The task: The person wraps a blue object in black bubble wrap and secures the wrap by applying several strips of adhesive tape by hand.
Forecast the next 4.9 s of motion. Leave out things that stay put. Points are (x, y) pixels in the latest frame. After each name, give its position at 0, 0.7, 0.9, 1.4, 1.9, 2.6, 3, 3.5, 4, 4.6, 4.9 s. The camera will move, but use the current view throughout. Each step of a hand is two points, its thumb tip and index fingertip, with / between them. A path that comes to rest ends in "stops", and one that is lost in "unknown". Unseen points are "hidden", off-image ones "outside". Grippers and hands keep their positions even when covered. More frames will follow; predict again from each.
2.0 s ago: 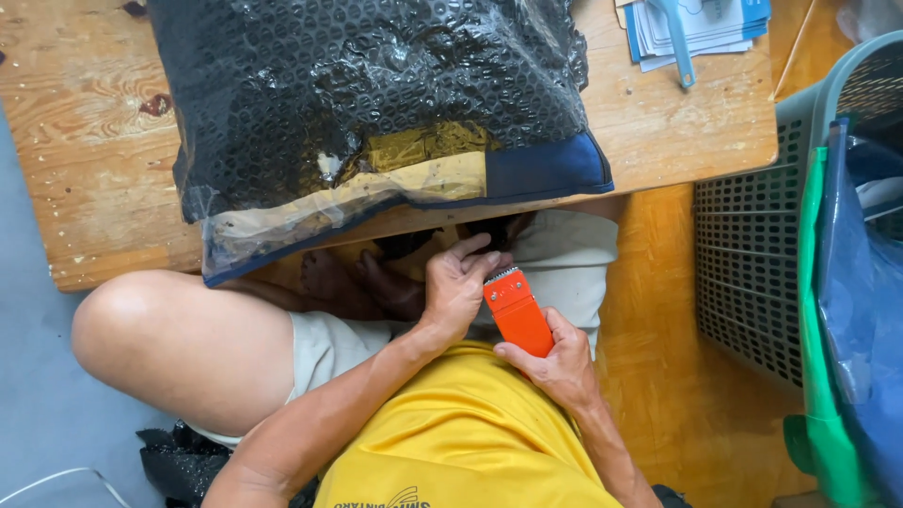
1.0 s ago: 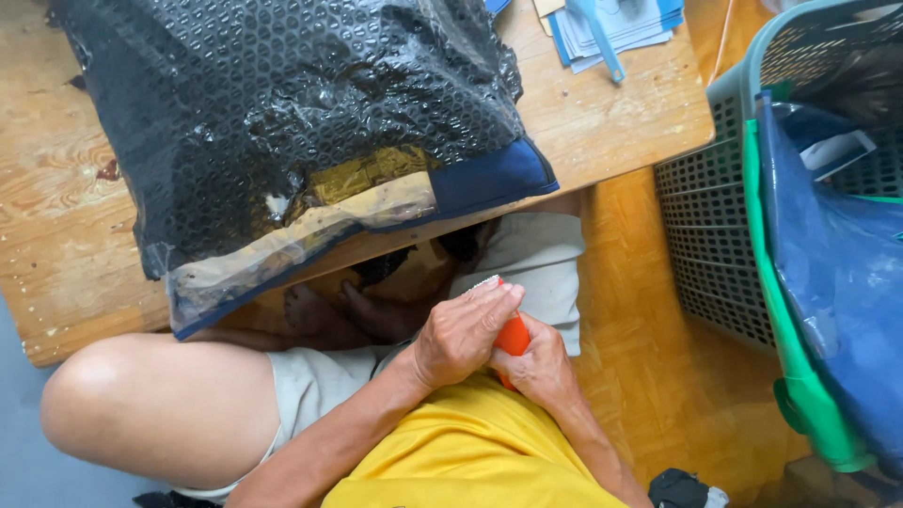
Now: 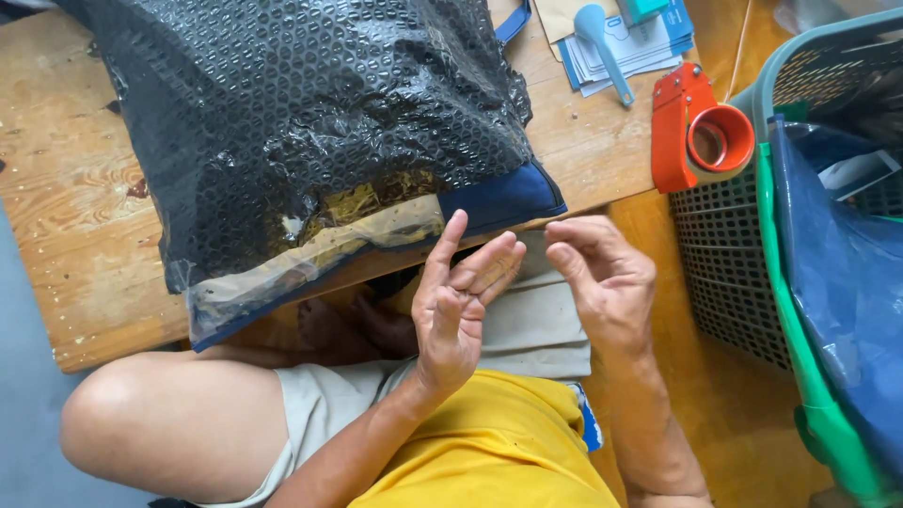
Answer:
black bubble wrap: (310, 102) (310, 102) (310, 102) (310, 102) (321, 51) stops
clear tape strip: (487, 268) (497, 299) (511, 307) (586, 373) (558, 157) (517, 159) (508, 173) (505, 182) (500, 185) hidden hidden
left hand: (438, 293)/(459, 214) (460, 353)/(437, 224) (427, 303)/(454, 216) (492, 258)/(500, 199) (505, 158)/(506, 137) (515, 212)/(522, 101) (522, 200)/(528, 108) (505, 174)/(496, 158) (505, 179)/(520, 118) (510, 196)/(520, 115) (511, 190)/(523, 115)
right hand: (544, 245)/(551, 228) (518, 289)/(518, 271) (534, 310)/(523, 311) (593, 377)/(596, 386) (574, 162)/(574, 142) (526, 167)/(557, 106) (515, 167)/(549, 117) (509, 170)/(549, 125) (483, 161)/(534, 127) (505, 151)/(534, 132) (498, 179)/(529, 141)

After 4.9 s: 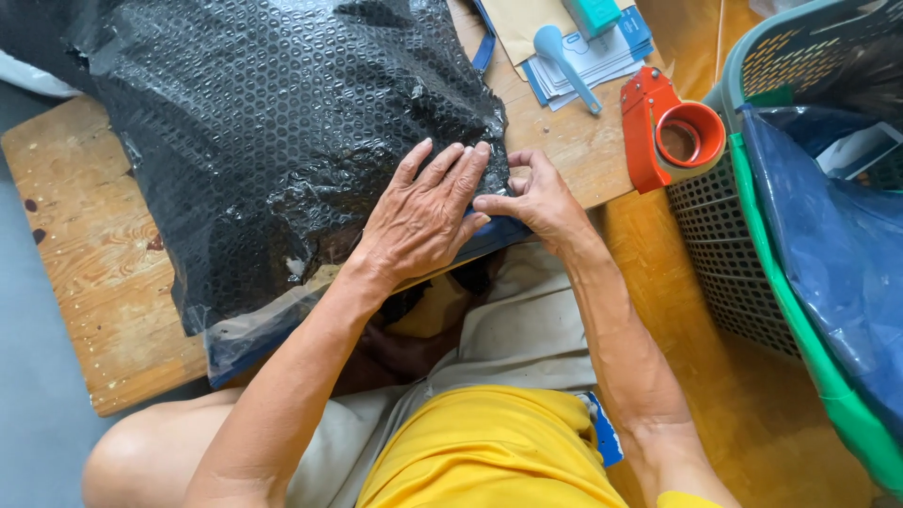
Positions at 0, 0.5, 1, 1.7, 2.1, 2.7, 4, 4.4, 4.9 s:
orange tape dispenser: (667, 131) (667, 131) (667, 131) (667, 131) (667, 131) (667, 131) (667, 131) (667, 131) (659, 112)
left hand: (486, 215)/(485, 145) (470, 209)/(481, 162) (472, 206)/(479, 164) (466, 206)/(478, 162) (462, 208)/(477, 162) (466, 207)/(479, 163) (467, 214)/(493, 160) (479, 208)/(498, 158) (472, 200)/(505, 147)
right hand: (478, 204)/(508, 163) (499, 185)/(507, 169) (497, 180)/(516, 170) (479, 195)/(508, 171) (487, 215)/(512, 180) (502, 198)/(511, 184) (493, 163)/(506, 156) (493, 185)/(513, 174) (623, 140)/(677, 118)

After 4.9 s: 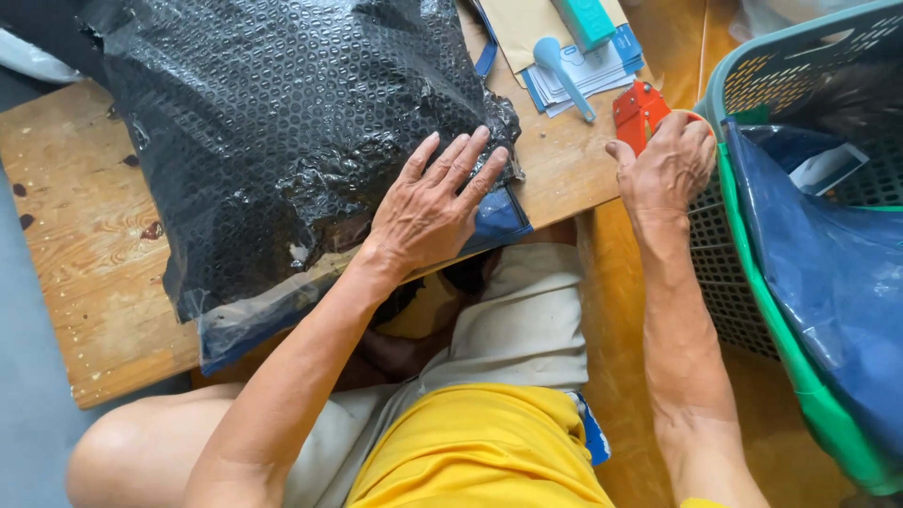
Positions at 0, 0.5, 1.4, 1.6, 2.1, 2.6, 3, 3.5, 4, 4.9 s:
orange tape dispenser: (646, 121) (633, 261) (510, 386) (503, 387) (495, 385) (495, 388) (508, 353) (649, 158) (630, 142) (630, 142)
black bubble wrap: (299, 113) (268, 153) stops
clear tape strip: hidden hidden hidden (480, 337) (465, 343) (457, 345) (447, 349) (430, 354) (402, 350) (359, 324)
left hand: (470, 198)/(505, 147) (488, 326)/(497, 291) (479, 341)/(470, 320) (482, 343)/(479, 332) (463, 328)/(462, 325) (449, 329)/(450, 328) (527, 430)/(530, 432) (445, 372)/(444, 344) (366, 374)/(396, 338) (303, 296)/(229, 271)
right hand: (611, 147)/(662, 128) (626, 268)/(635, 277) (513, 408)/(516, 396) (507, 408)/(510, 397) (494, 406)/(512, 404) (490, 403)/(510, 408) (510, 364)/(516, 383) (618, 178)/(652, 186) (479, 300)/(475, 271) (391, 321)/(384, 323)

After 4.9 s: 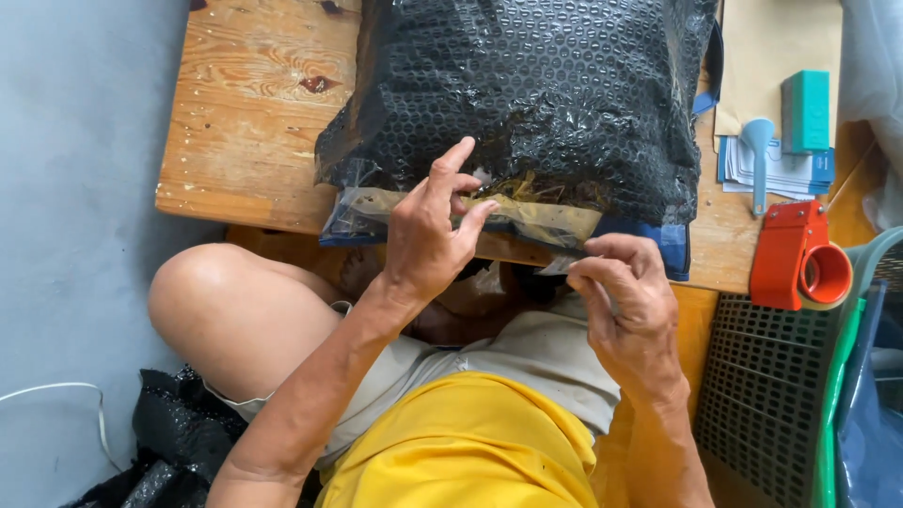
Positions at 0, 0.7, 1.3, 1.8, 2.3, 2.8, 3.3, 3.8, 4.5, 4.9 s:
blue fabric bag: (515, 223) (515, 223) (515, 223) (462, 204) (424, 199) (430, 201) (451, 196) (446, 197) stops
clear tape strip: (543, 257) (489, 231) (462, 211) (442, 215) (369, 214) (376, 204) (413, 208) (394, 202) (394, 198) (397, 186)
left hand: (495, 203)/(469, 141) (446, 175)/(437, 163) (430, 194)/(432, 171) (319, 172)/(278, 173) (318, 166)/(293, 170) (346, 182)/(303, 168) (375, 201)/(351, 211) (376, 177)/(358, 182) (385, 176)/(370, 180) (376, 173)/(371, 178)
right hand: (578, 270)/(573, 268) (518, 235)/(529, 236) (473, 209)/(493, 209) (450, 222)/(469, 219) (375, 214)/(395, 209) (384, 202)/(403, 192) (426, 208)/(441, 202) (399, 203)/(417, 192) (399, 201)/(419, 190) (403, 184)/(421, 175)

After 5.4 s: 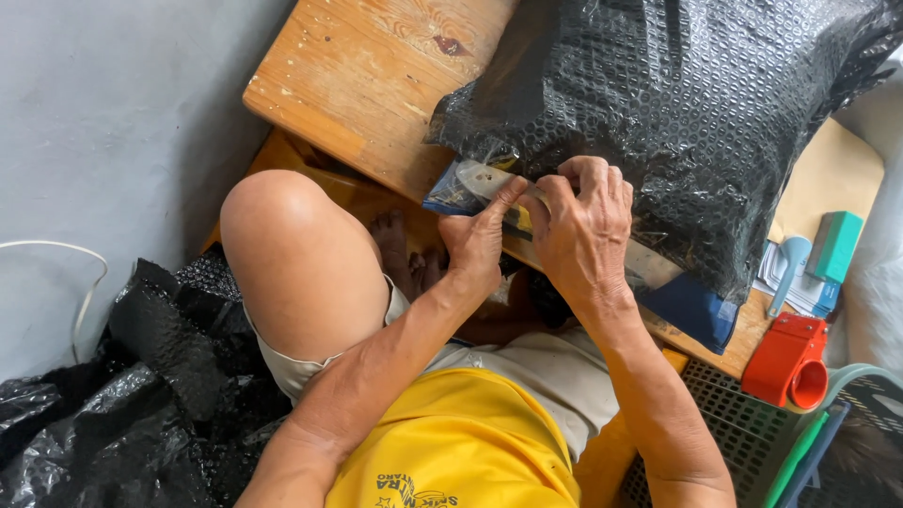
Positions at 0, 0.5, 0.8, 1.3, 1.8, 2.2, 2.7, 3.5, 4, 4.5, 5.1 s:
black bubble wrap: (663, 102) (663, 102) (663, 102) (663, 102) (663, 102) (663, 102) (663, 102) (679, 121) (692, 132) (694, 136) (741, 89)
blue fabric bag: (522, 216) (528, 217) (528, 212) (530, 216) (528, 219) (520, 209) (506, 208) (548, 243) stops
left hand: (533, 179)/(494, 174) (520, 187)/(501, 176) (504, 187)/(497, 180) (515, 189)/(493, 173) (509, 201)/(502, 217) (509, 219)/(506, 215) (494, 222)/(501, 224) (474, 225)/(447, 221) (612, 221)/(636, 163) (584, 226)/(605, 155) (674, 114)/(689, 47)
right hand: (517, 192)/(544, 190) (519, 177)/(597, 122) (513, 154)/(620, 93) (515, 162)/(618, 97) (531, 172)/(630, 117) (523, 195)/(581, 135) (492, 243)/(519, 177) (505, 255)/(593, 198) (613, 206)/(692, 160) (604, 234)/(682, 174) (707, 151)/(778, 117)

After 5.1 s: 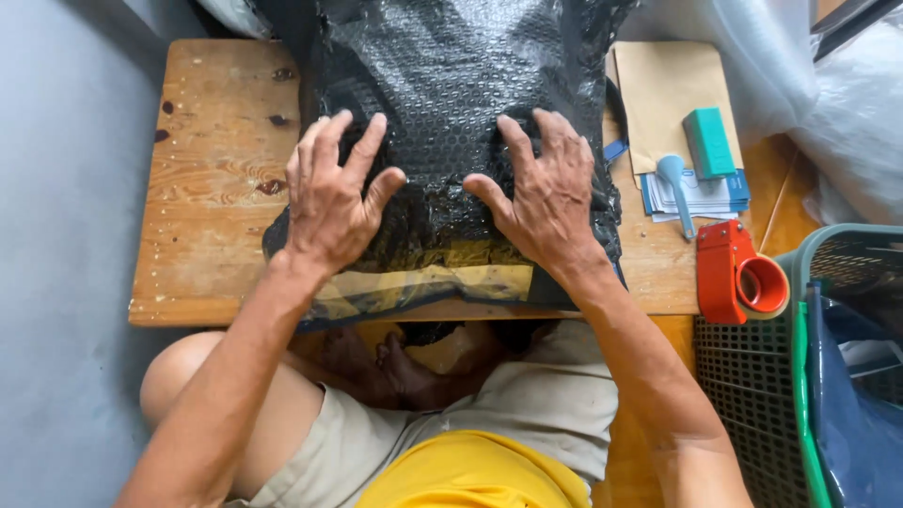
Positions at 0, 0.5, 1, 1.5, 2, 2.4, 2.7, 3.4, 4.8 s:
black bubble wrap: (451, 120) (459, 105) (465, 114) (477, 132) outside (521, 91) (425, 205) (447, 224) (388, 341)
blue fabric bag: (451, 285) (461, 291) (473, 324) (467, 346) (485, 225) (503, 97) outside hidden (481, 151)
left hand: (407, 179)/(387, 119) outside/(311, 11) outside outside outside (282, 168)/(255, 139) (299, 313)/(297, 300) (164, 248)/(148, 239) (33, 448)/(49, 372)
right hand: (464, 181)/(502, 117) outside outside outside (713, 30)/(697, 11) (695, 200)/(676, 167) (678, 271)/(657, 233) (696, 175)/(704, 170) (686, 406)/(662, 404)

